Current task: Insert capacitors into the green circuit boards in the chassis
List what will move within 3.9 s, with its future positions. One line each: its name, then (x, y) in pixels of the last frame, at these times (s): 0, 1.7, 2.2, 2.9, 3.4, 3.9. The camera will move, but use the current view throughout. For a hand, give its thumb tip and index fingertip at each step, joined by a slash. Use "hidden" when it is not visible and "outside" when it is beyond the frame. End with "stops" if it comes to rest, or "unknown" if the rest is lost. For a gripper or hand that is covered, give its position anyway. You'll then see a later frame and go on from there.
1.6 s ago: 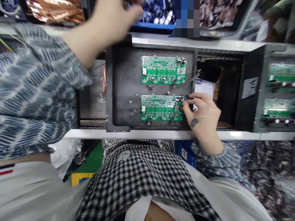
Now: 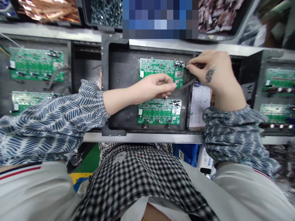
bunch of copper strips: hidden hidden (177, 56) (174, 58) (151, 20) (144, 21)
thin copper strip: hidden hidden hidden (159, 80) (157, 68) (157, 69)
right hand: (187, 65)/(187, 64) (183, 105)/(181, 105) (182, 106)/(181, 107) (159, 78)/(164, 80) (168, 72)/(163, 74) (169, 72)/(164, 73)

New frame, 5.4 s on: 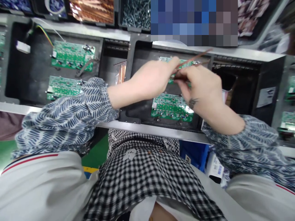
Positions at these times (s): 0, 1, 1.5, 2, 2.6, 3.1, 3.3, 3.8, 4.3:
thin copper strip: hidden (180, 99) (167, 105) (172, 103) (172, 103) (172, 103) hidden hidden hidden
gray ribbon cable: (197, 84) (197, 84) (197, 84) (209, 77) (214, 88) (214, 88) hidden hidden hidden
handful of blue capacitors: hidden hidden hidden hidden (192, 0) (193, 70) (189, 107) (193, 105) (190, 103)
left hand: (167, 73)/(170, 70) (138, 48)/(141, 50) unknown
right hand: (175, 82)/(171, 79) (185, 85)/(188, 74) (171, 114)/(161, 114) (182, 93)/(177, 96) (206, 110)/(205, 101) (221, 79)/(229, 46) (207, 98)/(198, 96) (200, 74)/(198, 74) (196, 77)/(196, 72)

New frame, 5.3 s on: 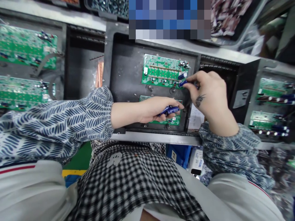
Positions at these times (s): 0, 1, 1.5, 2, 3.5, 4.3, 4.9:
handful of blue capacitors: (170, 110) (170, 109) (169, 109) (169, 108) (172, 129) (165, 139) (166, 140)
blue capacitor: hidden (181, 106) (187, 79) (187, 78) (188, 82) stops
blue capacitor: hidden hidden hidden hidden hidden (182, 120) (178, 115)
left hand: (179, 105)/(183, 108) (195, 98)/(183, 107) (177, 102)/(182, 104) (184, 96)/(185, 107) (175, 116)/(178, 124) (176, 130)/(179, 132) (176, 129)/(174, 138)
right hand: (184, 83)/(185, 83) (178, 111)/(175, 92) (189, 79)/(188, 77) (185, 80)/(187, 79) (190, 86)/(193, 82) (180, 124)/(177, 122) (174, 115)/(178, 116)

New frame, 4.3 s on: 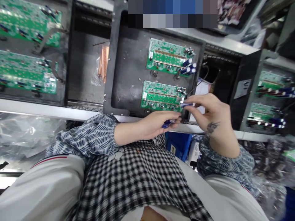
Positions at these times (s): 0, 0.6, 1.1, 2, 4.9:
handful of blue capacitors: (168, 123) (169, 124) (166, 125) (175, 125) hidden
blue capacitor: (186, 104) (180, 101) stops
left hand: (179, 115)/(183, 115) (180, 112)/(178, 122) (185, 122)/(175, 126) (175, 125)/(174, 127) outside/(255, 5)
right hand: (184, 108)/(181, 106) (177, 101)/(180, 104) (181, 115)/(181, 112) (177, 125)/(176, 117) (213, 112)/(223, 100)

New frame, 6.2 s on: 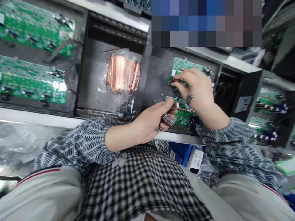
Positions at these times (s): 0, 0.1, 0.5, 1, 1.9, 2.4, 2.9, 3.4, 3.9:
handful of brown capacitors: (169, 115) (170, 114) (176, 118) (181, 115) (186, 125) (181, 123) (180, 132) (177, 145) (175, 143)
brown capacitor: hidden hidden hidden hidden hidden (187, 116) (189, 125) (188, 122) hidden
left hand: (181, 98)/(175, 109) (184, 94)/(177, 106) (181, 110)/(184, 107) (186, 102)/(189, 109) (194, 116)/(201, 120) (183, 114)/(190, 120) (184, 121)/(189, 131) (186, 142)/(186, 145) (176, 138)/(179, 146)
right hand: (172, 83)/(171, 81) (173, 91)/(173, 80) (188, 82)/(188, 80) (186, 82)/(180, 81) (196, 85)/(194, 85) (193, 85)/(193, 85) (190, 119)/(189, 110) (187, 122)/(184, 119) (180, 140)/(178, 129)

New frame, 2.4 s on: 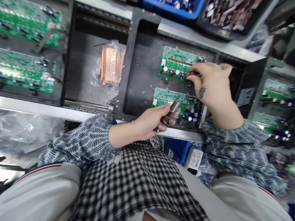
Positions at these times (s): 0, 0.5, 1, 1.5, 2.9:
handful of brown capacitors: (169, 115) (168, 124) (164, 138) (163, 136) hidden
brown capacitor: (175, 107) (176, 117) (180, 115) hidden hidden
left hand: (171, 105)/(177, 110) (172, 113)/(177, 122) (173, 135)/(174, 138) (165, 131)/(167, 139) (82, 109)/(79, 93)
right hand: (185, 76)/(185, 76) (177, 110)/(176, 100) (178, 115)/(176, 113) (167, 133)/(166, 121) (155, 114)/(156, 111)

